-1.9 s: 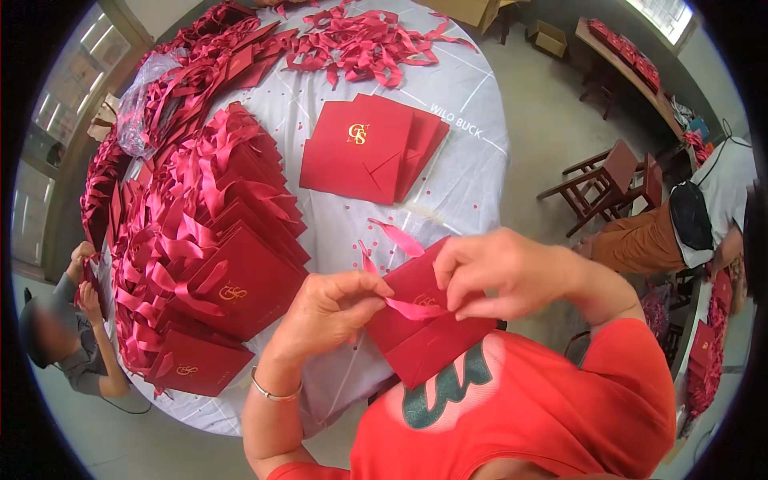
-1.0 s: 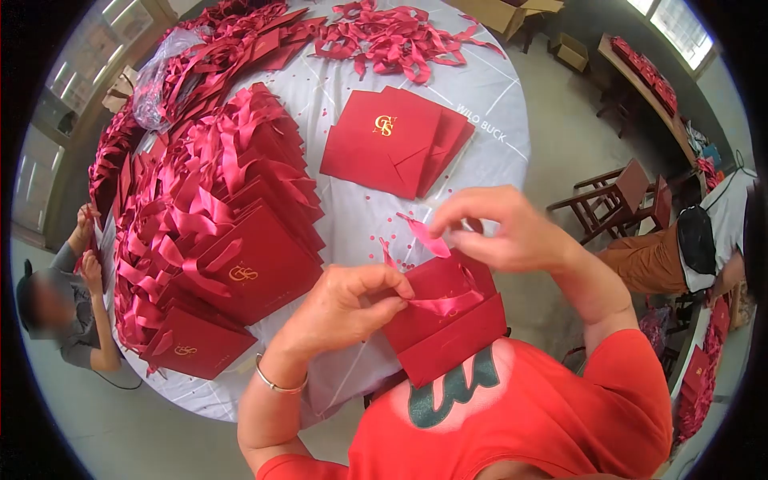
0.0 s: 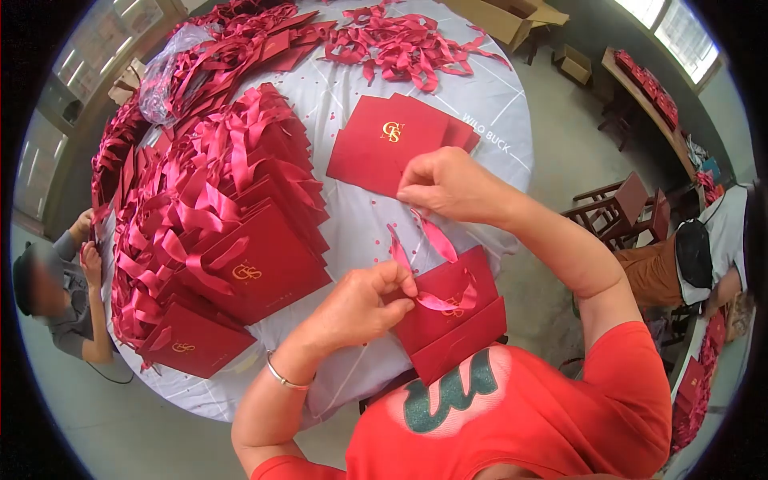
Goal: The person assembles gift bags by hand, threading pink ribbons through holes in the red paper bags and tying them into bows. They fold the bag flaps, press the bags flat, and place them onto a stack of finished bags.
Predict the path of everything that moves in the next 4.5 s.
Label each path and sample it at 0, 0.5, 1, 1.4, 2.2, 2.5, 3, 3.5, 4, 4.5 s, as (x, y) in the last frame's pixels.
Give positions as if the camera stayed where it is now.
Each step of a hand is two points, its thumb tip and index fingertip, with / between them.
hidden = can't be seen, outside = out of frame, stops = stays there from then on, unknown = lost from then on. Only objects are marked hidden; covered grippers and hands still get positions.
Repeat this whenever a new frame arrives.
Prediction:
red paper gift bag with gold logo: (451, 314) (450, 315) (450, 320) (455, 321) (451, 326) (450, 299) (433, 326) (441, 326) stops
pink satin ribbon: (439, 301) (438, 301) (440, 303) (443, 306) (438, 284) (424, 256) (414, 282) (419, 280) (421, 276) (419, 282)
left hand: (410, 302)/(408, 295) (409, 302)/(407, 295) (411, 305)/(408, 290) (412, 307)/(416, 284) (409, 304)/(415, 288) (401, 279)/(404, 267) (391, 300)/(388, 281) (401, 304)/(399, 284) (403, 306)/(400, 286) (398, 302)/(390, 280)
right hand: (403, 199)/(409, 194) (411, 218)/(421, 211) (396, 234)/(403, 233) (403, 234)/(404, 236) (441, 190)/(446, 189) (503, 311)/(501, 300) (483, 328)/(490, 330) (422, 258)/(450, 245) (424, 242)/(436, 242) (494, 335)/(498, 328)

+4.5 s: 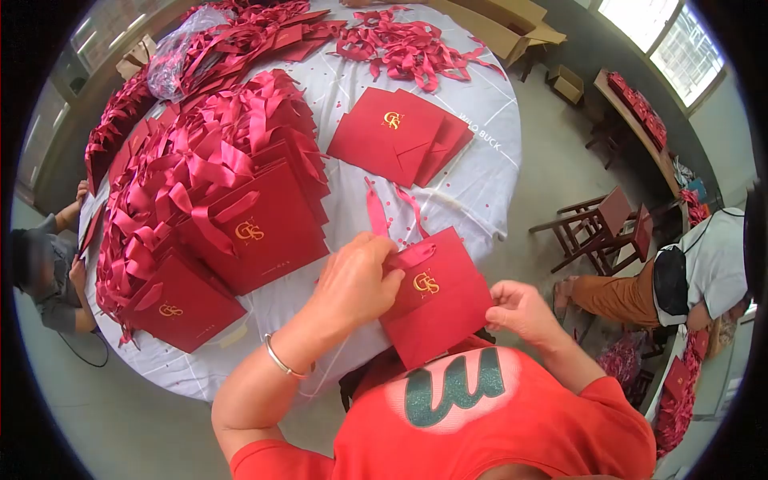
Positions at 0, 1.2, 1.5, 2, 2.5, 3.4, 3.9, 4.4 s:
red paper gift bag with gold logo: (433, 298) (400, 260) (412, 254) (410, 253) (400, 257) (402, 262) (407, 250) (404, 251)
pink satin ribbon: (414, 253) (367, 180) (368, 176) (366, 176) (358, 174) (365, 177) (369, 174) (373, 175)
pink satin ribbon: hidden hidden hidden (432, 75) (437, 151) (465, 170) (471, 173) (472, 184)
left hand: (393, 271)/(387, 251) (381, 240)/(372, 233) (381, 238)/(372, 235) (377, 244)/(373, 225) (366, 207)/(377, 205) (369, 206)/(392, 231) (371, 215)/(369, 196) (383, 215)/(383, 199)
right hand: (484, 312)/(487, 306) (408, 273)/(410, 242) (421, 73)/(427, 72) (438, 85)/(443, 88) (394, 218)/(394, 206) (402, 232)/(391, 202) (429, 230)/(429, 219) (423, 251)/(423, 239)

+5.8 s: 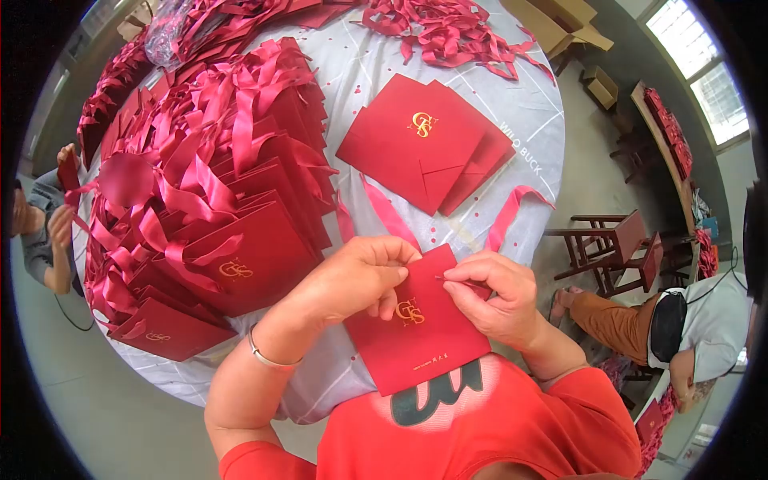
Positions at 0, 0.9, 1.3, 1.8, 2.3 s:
red paper gift bag with gold logo: (415, 322) (413, 327) (414, 337) (425, 341) (425, 341)
pink satin ribbon: (389, 212) (388, 217) (388, 223) (398, 226) (403, 228)
pink satin ribbon: (503, 223) (506, 232) (510, 222) (493, 277) (484, 261)
left hand: (407, 269)/(421, 269) (409, 267)/(423, 270) (422, 287)/(414, 275) (431, 298)/(419, 283) (432, 298)/(423, 279)
right hand: (448, 283)/(454, 274) (437, 286)/(436, 282) (434, 287)/(435, 274) (437, 287)/(430, 285) (389, 195)/(388, 187)

